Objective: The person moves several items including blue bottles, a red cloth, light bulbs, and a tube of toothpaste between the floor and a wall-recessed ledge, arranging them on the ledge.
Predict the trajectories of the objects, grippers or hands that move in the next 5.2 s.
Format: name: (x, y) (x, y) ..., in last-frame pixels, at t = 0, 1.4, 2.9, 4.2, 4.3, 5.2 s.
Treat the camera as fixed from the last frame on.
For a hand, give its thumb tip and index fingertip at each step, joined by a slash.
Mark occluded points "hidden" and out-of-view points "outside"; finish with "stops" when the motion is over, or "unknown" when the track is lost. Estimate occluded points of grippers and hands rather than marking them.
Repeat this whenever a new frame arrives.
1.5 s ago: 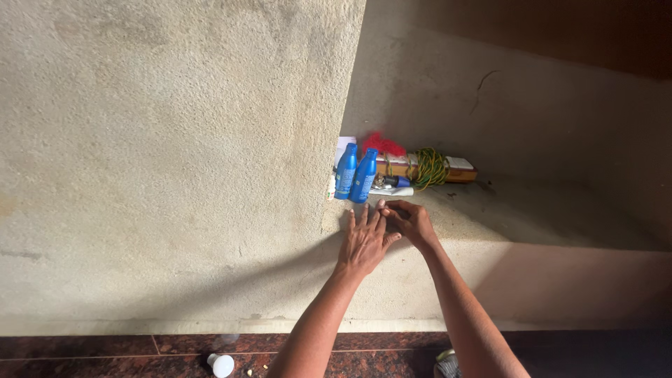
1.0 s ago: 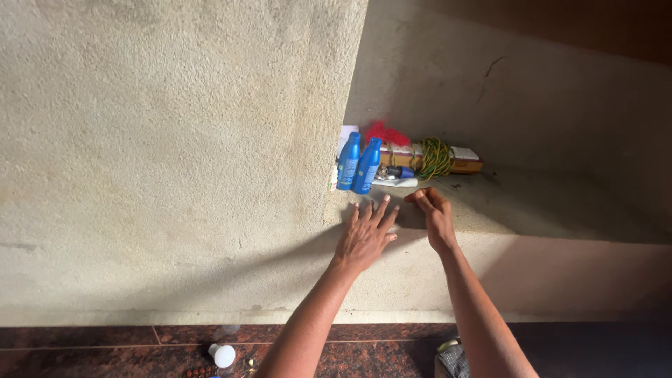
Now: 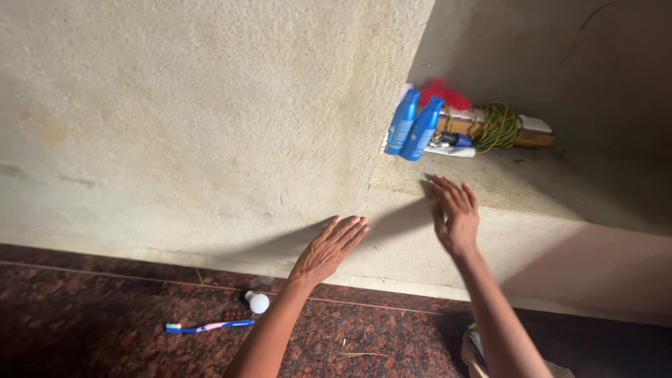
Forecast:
white light bulb: (257, 302) (257, 302) (310, 291) (409, 242) (415, 230) (461, 159)
left hand: (337, 243)/(365, 227) (250, 311)/(252, 290) (298, 285)/(300, 285) (396, 246)/(402, 235) (396, 232)/(402, 224) (435, 191)/(424, 170)
right hand: (433, 198)/(426, 186) (271, 328)/(268, 297) (311, 300)/(319, 284) (405, 255)/(419, 228) (410, 245)/(422, 218) (456, 170)/(476, 153)

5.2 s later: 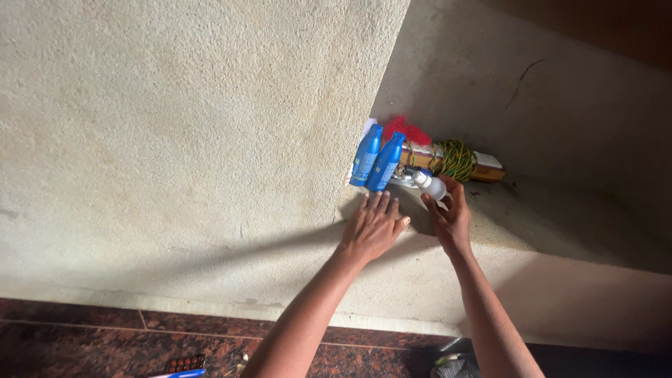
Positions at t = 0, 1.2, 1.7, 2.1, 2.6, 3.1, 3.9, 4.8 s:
white light bulb: (430, 186) (399, 130) hidden hidden hidden hidden hidden hidden
left hand: (406, 216)/(394, 196) (401, 224)/(389, 206) (401, 224)/(390, 207) (399, 219)/(388, 201) (398, 220)/(387, 202) (399, 220)/(388, 201) (397, 222)/(386, 204) (394, 232)/(388, 206)
right hand: (425, 197)/(442, 181) (395, 141)/(404, 117) (406, 137)/(406, 133) (406, 127)/(395, 124) (397, 137)/(394, 130) (393, 142)/(394, 132) (391, 141)/(404, 116) (407, 209)/(407, 196)

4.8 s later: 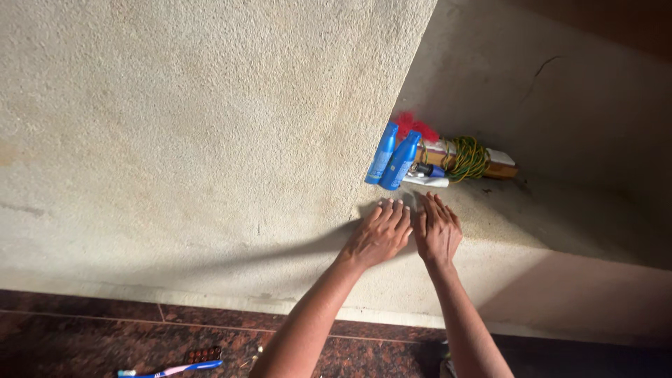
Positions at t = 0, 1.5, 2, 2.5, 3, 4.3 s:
blue and pink toothbrush: (172, 371) (172, 371) (203, 376) outside outside (425, 194)
dark brown pill blister strip: (205, 355) (205, 355) (205, 355) (205, 355) hidden (456, 177)
left hand: (410, 232)/(404, 206) outside/(203, 348) (220, 373)/(228, 346) (239, 375)/(241, 355) outside/(248, 362) (410, 204)/(421, 190)
right hand: (423, 209)/(422, 195) (293, 339)/(282, 314) (294, 360)/(277, 333) outside/(274, 370) outside (440, 194)/(443, 193)

